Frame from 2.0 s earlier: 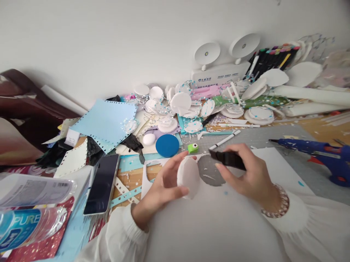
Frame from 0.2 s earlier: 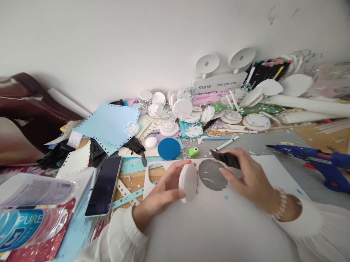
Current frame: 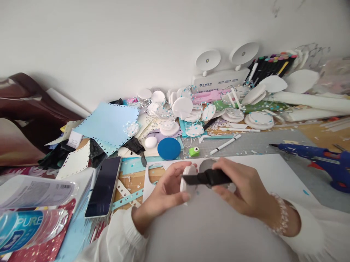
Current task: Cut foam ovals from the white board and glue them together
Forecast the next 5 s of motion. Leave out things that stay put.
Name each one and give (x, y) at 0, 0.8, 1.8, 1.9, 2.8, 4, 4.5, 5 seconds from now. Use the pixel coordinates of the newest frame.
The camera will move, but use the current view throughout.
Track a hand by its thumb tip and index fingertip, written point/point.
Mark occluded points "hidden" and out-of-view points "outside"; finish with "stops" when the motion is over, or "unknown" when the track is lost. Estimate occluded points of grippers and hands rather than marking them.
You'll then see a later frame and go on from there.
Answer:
white foam oval: (188, 182) (193, 183) (192, 186) (191, 185) (185, 186) (191, 192) (178, 170) (190, 183)
black utility knife: (212, 178) (213, 193) (220, 168) (233, 159) (223, 208) (237, 218) (223, 215) (229, 216)
left hand: (191, 199)/(192, 165) (204, 217)/(193, 165) (201, 210)/(193, 166) (201, 211)/(192, 166) (178, 191)/(192, 161) (193, 195)/(196, 176) (178, 167)/(179, 158) (189, 179)/(190, 171)
right hand: (215, 183)/(214, 174) (215, 197)/(216, 182) (220, 175)/(225, 166) (225, 167)/(231, 160) (219, 196)/(212, 178) (220, 192)/(212, 187) (214, 190)/(221, 199) (216, 188)/(211, 183)

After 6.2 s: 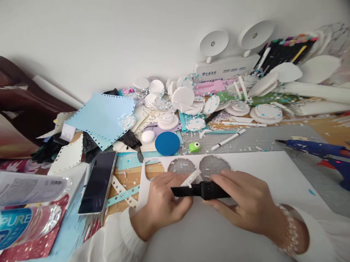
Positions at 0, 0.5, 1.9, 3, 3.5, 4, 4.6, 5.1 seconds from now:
white foam oval: (188, 183) (191, 187) (190, 182) (188, 181) (192, 177) (193, 176) (190, 184) (193, 196)
black utility knife: (208, 191) (208, 189) (207, 185) (219, 171) (209, 184) (209, 181) (213, 183) (212, 233)
left hand: (187, 191)/(196, 184) (193, 197)/(187, 204) (192, 191)/(186, 201) (190, 185)/(182, 197) (192, 186)/(195, 179) (194, 187)/(193, 185) (196, 192)/(194, 185) (193, 206)/(184, 206)
right hand: (208, 195)/(214, 187) (209, 193)/(212, 183) (207, 187)/(213, 181) (215, 175)/(220, 169) (208, 186)/(213, 179) (207, 181)/(215, 174) (210, 188)/(215, 177) (214, 208)/(198, 197)

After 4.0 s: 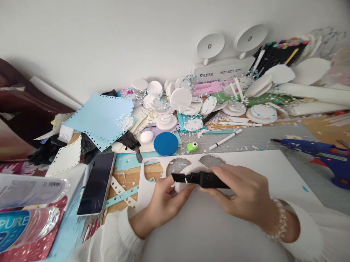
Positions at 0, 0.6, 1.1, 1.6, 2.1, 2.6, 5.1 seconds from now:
white foam oval: (191, 175) (188, 183) (191, 194) (190, 192) (186, 182) (191, 193) hidden
black utility knife: (207, 180) (210, 182) (209, 229) (214, 228) (228, 176) (206, 199) (214, 182)
left hand: (192, 186)/(191, 184) (194, 190)/(192, 184) (191, 204)/(182, 205) (190, 203)/(182, 204) (191, 190)/(191, 181) (197, 216)/(203, 203) unknown
right hand: (205, 180)/(212, 173) (208, 186)/(213, 176) (211, 205)/(196, 195) (211, 196)/(199, 190) (223, 174)/(221, 162) (201, 206)/(210, 194) (207, 186)/(219, 183)

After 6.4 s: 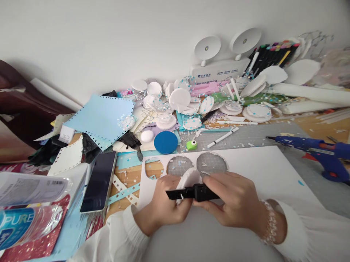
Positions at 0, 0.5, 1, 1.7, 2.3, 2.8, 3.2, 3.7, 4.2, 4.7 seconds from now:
white foam oval: (188, 185) (189, 184) (190, 183) (192, 183) (186, 182) (182, 183) (183, 187) (176, 172) (180, 181) (161, 208)
black utility knife: (201, 192) (205, 189) (209, 186) (203, 193) (208, 185) (213, 178) (216, 172) (210, 156) (222, 192) (230, 177)
right hand: (197, 197)/(206, 188) (200, 192)/(210, 186) (204, 191)/(209, 182) (199, 198)/(204, 184) (203, 189)/(214, 185) (208, 180)/(218, 179) (210, 177)/(216, 173) (207, 161)/(212, 155) (225, 195)/(225, 188) (233, 186)/(227, 176)

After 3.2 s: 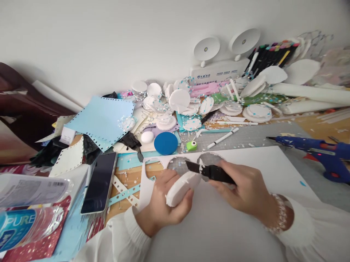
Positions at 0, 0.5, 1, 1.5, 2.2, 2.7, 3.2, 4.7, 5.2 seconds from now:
white foam oval: (183, 188) (175, 173) (180, 182) (161, 209) (186, 184) (189, 181) (192, 184) (191, 189) (189, 183)
black utility knife: (215, 172) (209, 157) (222, 193) (230, 178) (207, 163) (214, 189) (214, 192) (222, 171) (216, 192)
left hand: (190, 190)/(186, 194) (181, 175)/(182, 152) (200, 189)/(173, 153) (160, 217)/(160, 178) (197, 211)/(186, 163) (197, 207)/(191, 161) (199, 209)/(196, 163) (197, 206)/(195, 163) (195, 202)/(193, 161)
right hand: (210, 178)/(216, 174) (207, 162)/(212, 156) (225, 196)/(225, 189) (233, 187)/(228, 176) (211, 168)/(208, 163) (206, 195)/(216, 188) (204, 197)/(219, 194) (213, 177)/(225, 178) (207, 197)/(219, 193)

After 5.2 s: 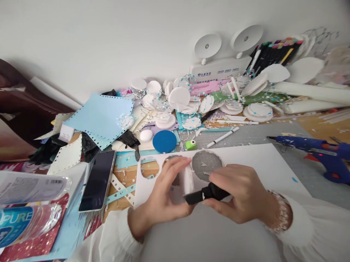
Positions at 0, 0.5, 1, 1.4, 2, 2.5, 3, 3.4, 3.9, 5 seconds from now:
white foam oval: (187, 183) (187, 182) (187, 182) (187, 183) (188, 181) (186, 183) (187, 185) (193, 184) (194, 187) (192, 184)
black utility knife: (214, 191) (212, 193) (211, 191) (211, 192) (218, 196) (228, 187) (226, 183) (211, 196) (210, 200) (212, 194)
left hand: (193, 201)/(191, 161) (192, 200)/(190, 160) (194, 201)/(190, 161) (193, 202)/(191, 162) (194, 199)/(192, 160) (191, 199)/(195, 163) (189, 203)/(192, 163) (196, 213)/(195, 165) (199, 220)/(197, 167) (199, 219)/(197, 169)
right hand: (204, 197)/(217, 192) (202, 198)/(216, 194) (202, 196)/(216, 192) (201, 196)/(216, 193) (207, 197)/(209, 183) (215, 177)/(211, 177) (214, 176)/(212, 170) (199, 200)/(216, 199) (200, 204)/(216, 202) (202, 199)/(212, 194)

